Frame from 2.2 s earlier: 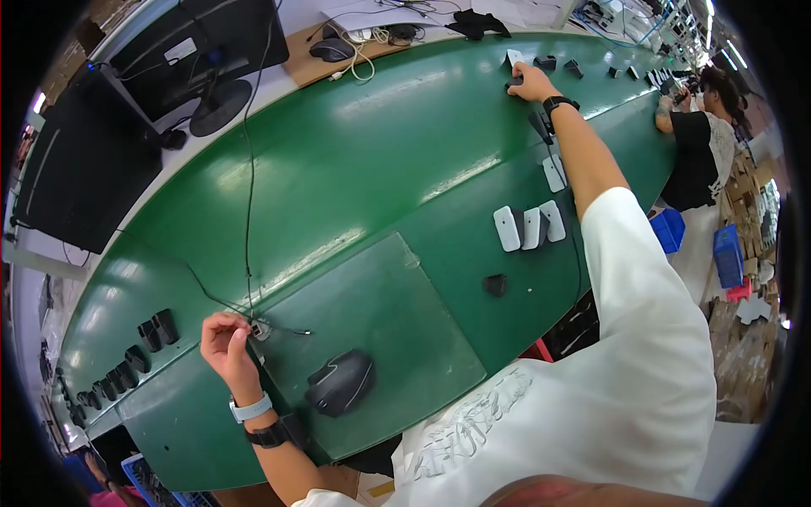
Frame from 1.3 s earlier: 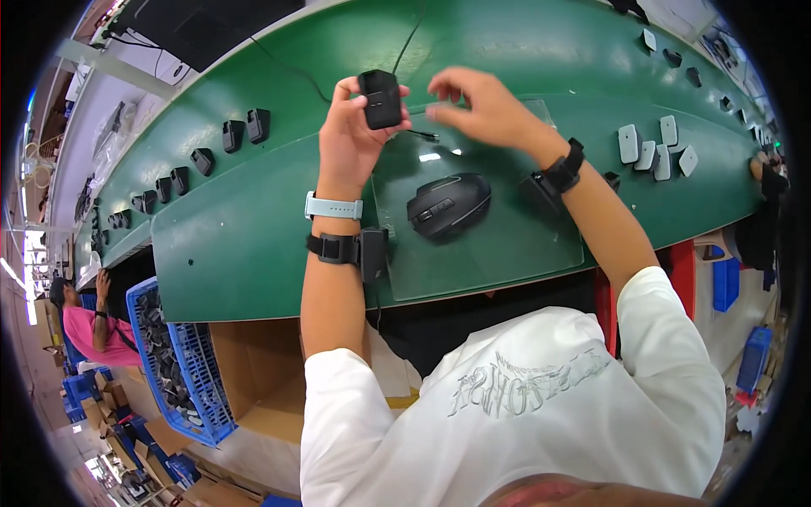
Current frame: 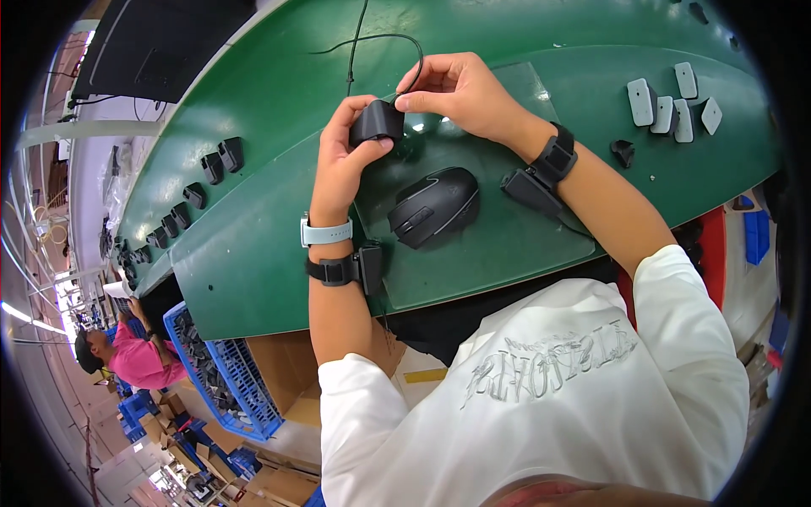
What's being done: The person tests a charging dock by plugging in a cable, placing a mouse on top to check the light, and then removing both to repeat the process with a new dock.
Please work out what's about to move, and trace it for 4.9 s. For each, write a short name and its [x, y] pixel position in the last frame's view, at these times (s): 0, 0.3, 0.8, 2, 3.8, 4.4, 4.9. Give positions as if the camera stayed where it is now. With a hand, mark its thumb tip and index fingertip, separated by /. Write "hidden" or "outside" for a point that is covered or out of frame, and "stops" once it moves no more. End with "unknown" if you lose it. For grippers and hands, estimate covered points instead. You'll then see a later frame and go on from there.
black wireless mouse: [433, 207] [433, 207] [426, 211] [395, 100] [425, 187] stops
black charging cable: [399, 37] [397, 42] [279, 72] [294, 113] [379, 67] [385, 58] [381, 73]
black charging dock with white base: [376, 124] [377, 128] [316, 111] [362, 135] [365, 123] [367, 124] [345, 134]
left hand: [385, 141]/[378, 104] [386, 143]/[379, 110] [287, 110]/[311, 88] [402, 135]/[381, 105] [380, 137]/[365, 112] [382, 140]/[369, 111] [357, 148]/[347, 115]
right hand: [402, 103]/[400, 96] [401, 107]/[401, 100] [457, 221]/[404, 191] [404, 130]/[392, 63] [408, 118]/[401, 106] [410, 118]/[404, 108] [386, 127]/[382, 116]

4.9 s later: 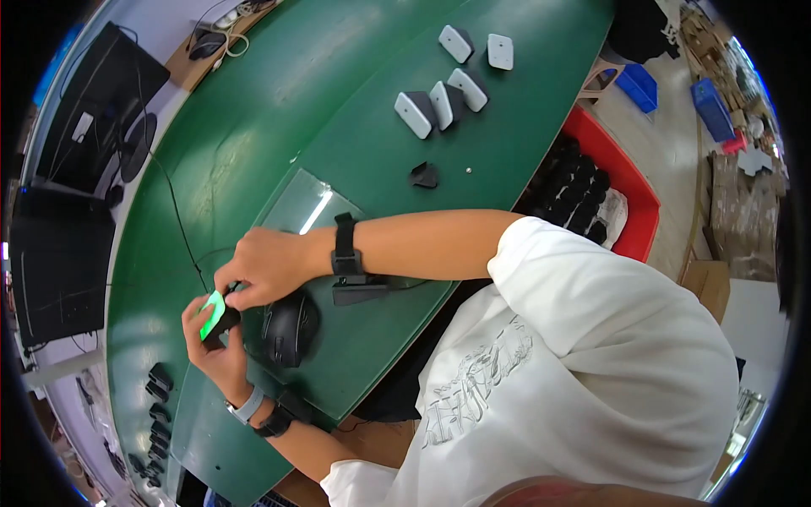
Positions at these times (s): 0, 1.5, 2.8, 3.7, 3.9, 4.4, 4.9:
black wireless mouse: [290, 327] [290, 327] [290, 327] [244, 295] [217, 243] [217, 256] [215, 282]
black charging cable: [213, 252] hidden [197, 244] [159, 283] [152, 291] [173, 297] [173, 318]
black charging dock with white base: [218, 317] [165, 364] stops
black charging dock with white base: [416, 114] [266, 193] [228, 300] [194, 304] [213, 283] [221, 280] [231, 298]
left hand: [235, 318]/[210, 303] [294, 227]/[251, 155] [242, 309]/[216, 277] [182, 307]/[184, 287] [206, 298]/[193, 277] [236, 295]/[207, 276] [245, 301]/[217, 280]
right hand: [235, 301]/[230, 290] [246, 284]/[233, 282] [242, 271]/[247, 267] [271, 301]/[228, 283] [219, 247]/[203, 226] [243, 275]/[200, 234] [248, 295]/[199, 260]

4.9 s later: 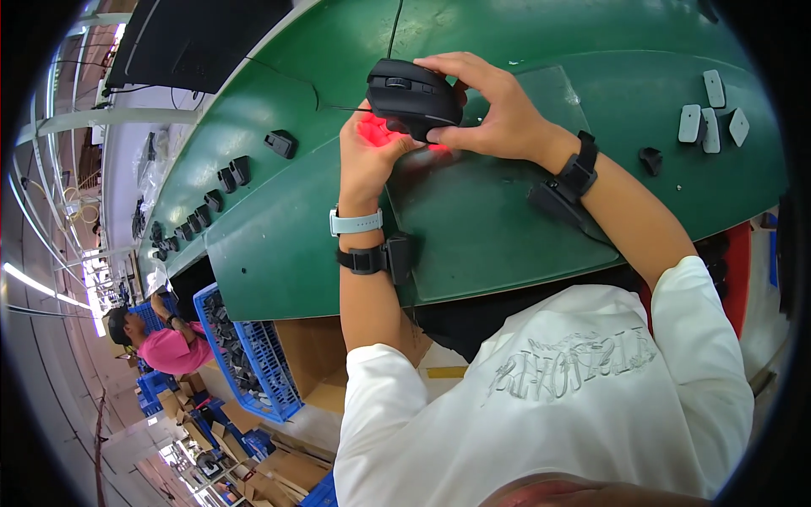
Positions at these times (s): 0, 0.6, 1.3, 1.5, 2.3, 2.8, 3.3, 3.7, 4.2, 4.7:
black wireless mouse: [413, 96] [413, 99] [447, 190] [446, 194] [453, 192] stops
black charging cable: [323, 106] [318, 104] [391, 33] [408, 39] [405, 58] [405, 58] [411, 49] [413, 50] [408, 55] [423, 68]
black charging dock with white base: [399, 125] [388, 132] [372, 109] [381, 110] [398, 120] [399, 122] [399, 119] [398, 125] [397, 122] [358, 131]
left hand: [418, 136]/[400, 100] [419, 140]/[404, 111] [391, 109]/[364, 90] [404, 113]/[376, 96] [420, 128]/[399, 107] [419, 132]/[400, 109] [412, 129]/[406, 94] [407, 124]/[406, 100] [425, 138]/[396, 96] [380, 138]/[354, 120]
right hand: [438, 131]/[416, 64] [430, 143]/[416, 70] [478, 191]/[429, 170] [469, 197]/[433, 170] [440, 112]/[433, 99] [441, 117]/[435, 109] [438, 116]/[431, 106] [440, 120]/[433, 110] [439, 114]/[432, 105] [417, 124]/[413, 103]

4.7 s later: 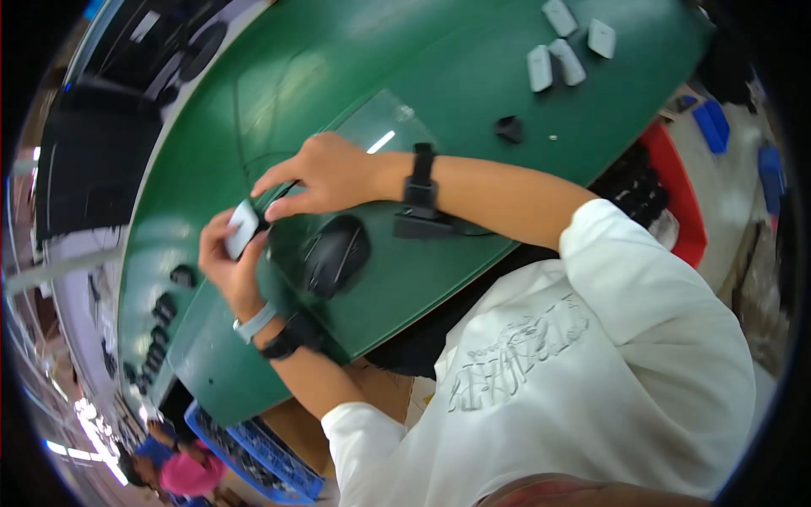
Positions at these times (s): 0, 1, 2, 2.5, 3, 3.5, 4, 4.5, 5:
black wireless mouse: [336, 255] [336, 255] [336, 255] [336, 255] [336, 255] [336, 255] [336, 255] [298, 217] [277, 154]
black charging cable: [266, 157] [268, 152] hidden hidden hidden [254, 153] [237, 160] [182, 210] [189, 191]
black charging dock with white base: [245, 229] [192, 273] stops
black charging dock with white base: [541, 68] [541, 68] [541, 68] [565, 175] [225, 135] [264, 211] [277, 200] [231, 199] [265, 194]
left hand: [261, 232]/[234, 225] [487, 77]/[452, 41] [488, 48]/[486, 20] [556, 163]/[584, 167] [256, 142]/[208, 110] [284, 223]/[256, 191] [287, 212]/[262, 185] [208, 218]/[220, 186] [251, 207]/[241, 182]
right hand: [278, 211]/[271, 191] [298, 213]/[293, 211] [298, 221]/[290, 206] [295, 191]/[298, 182] [278, 191]/[280, 188] [286, 188]/[293, 188] [288, 188]/[283, 179] [320, 220]/[277, 200] [280, 151]/[265, 123]

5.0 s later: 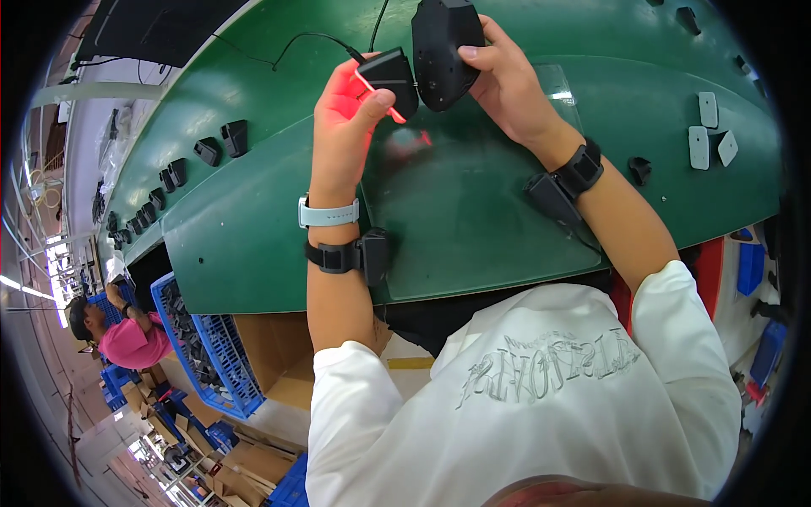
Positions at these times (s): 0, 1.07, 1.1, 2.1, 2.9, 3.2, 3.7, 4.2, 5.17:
black wireless mouse: [446, 51] [426, 81] [427, 81] [447, 174] stops
black charging cable: [310, 34] [312, 69] [313, 68] [418, 8] [415, 22] [416, 18] [410, 26] [410, 23] hidden
black charging dock with white base: [388, 84] [393, 117] [394, 117] [387, 90] [399, 90] [401, 90] [393, 100] stops
left hand: [379, 86]/[373, 58] [431, 121]/[412, 88] [431, 121]/[412, 88] [404, 103]/[383, 78] [418, 111]/[392, 67] [402, 97]/[399, 63] [393, 103]/[398, 71] [391, 103]/[395, 71] [377, 104]/[386, 80]
right hand: [457, 50]/[442, 16] [426, 123]/[433, 43] [426, 123]/[434, 43] [439, 104]/[432, 73] [433, 84]/[435, 72] [436, 87]/[435, 75] [435, 101]/[429, 86] [434, 102]/[430, 86] [427, 111]/[430, 101]

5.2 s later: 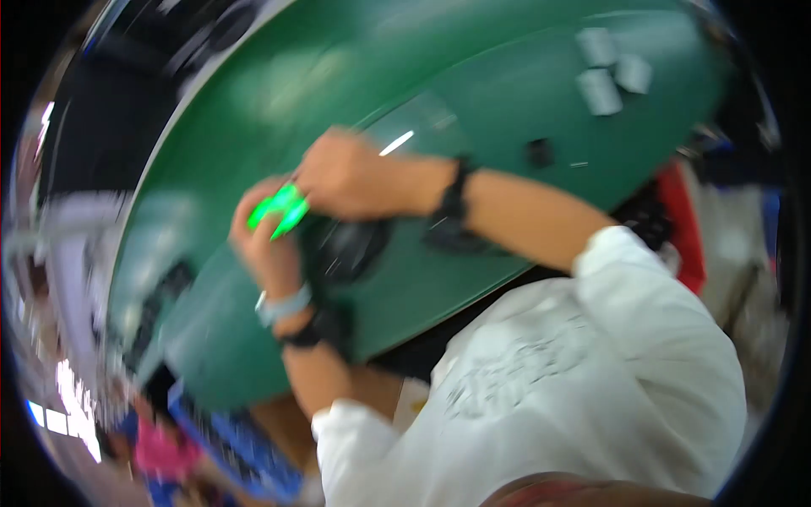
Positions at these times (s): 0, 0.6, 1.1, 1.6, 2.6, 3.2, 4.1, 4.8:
black wireless mouse: [351, 247] [351, 247] [351, 247] [351, 247] [351, 247] [351, 247] [351, 247] [315, 181]
black charging cable: hidden hidden [285, 150] hidden hidden [273, 143] [273, 140] [192, 178]
black charging dock with white base: [279, 209] [265, 212] [215, 224] [177, 262] [188, 246] stops
black charging dock with white base: hidden outside outside outside outside [258, 195] [279, 200] [230, 194]
left hand: [272, 214]/[273, 189] [280, 230]/[260, 204] [233, 220]/[208, 216] [173, 260]/[163, 259] outside [230, 187]/[249, 176] [261, 183]/[276, 184] [210, 201]/[232, 172]
right hand: [312, 205]/[311, 194] [294, 209]/[293, 194] [291, 208]/[288, 198] [289, 243]/[285, 236] [288, 226]/[275, 216] [290, 176]/[293, 173] [303, 170]/[310, 170] [330, 190]/[282, 157]

